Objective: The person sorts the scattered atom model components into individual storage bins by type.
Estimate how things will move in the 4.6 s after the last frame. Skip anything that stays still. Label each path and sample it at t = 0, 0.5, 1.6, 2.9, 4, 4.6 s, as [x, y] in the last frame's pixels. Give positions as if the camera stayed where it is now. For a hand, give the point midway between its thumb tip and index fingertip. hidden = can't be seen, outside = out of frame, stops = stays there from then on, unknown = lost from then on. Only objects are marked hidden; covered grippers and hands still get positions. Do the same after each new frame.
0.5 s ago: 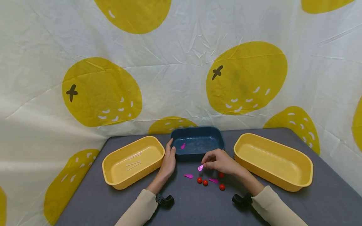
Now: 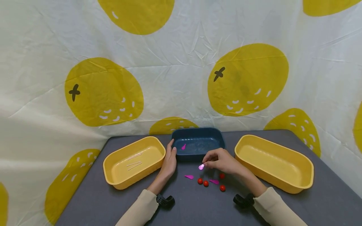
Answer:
magenta teardrop-shaped model piece: [201, 166] [202, 162] [200, 143] [196, 127] [190, 142] [189, 146]
right hand: [208, 165] [207, 160] [206, 141] [202, 126] [196, 140] [195, 143]

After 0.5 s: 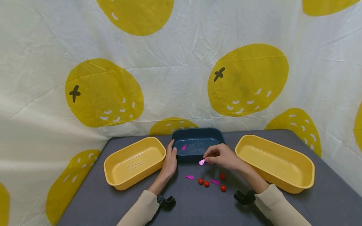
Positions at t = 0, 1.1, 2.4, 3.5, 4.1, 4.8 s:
magenta teardrop-shaped model piece: [202, 162] [200, 143] [197, 128] [191, 142] [189, 146] [189, 147]
right hand: [208, 161] [206, 142] [202, 127] [197, 140] [195, 144] [194, 145]

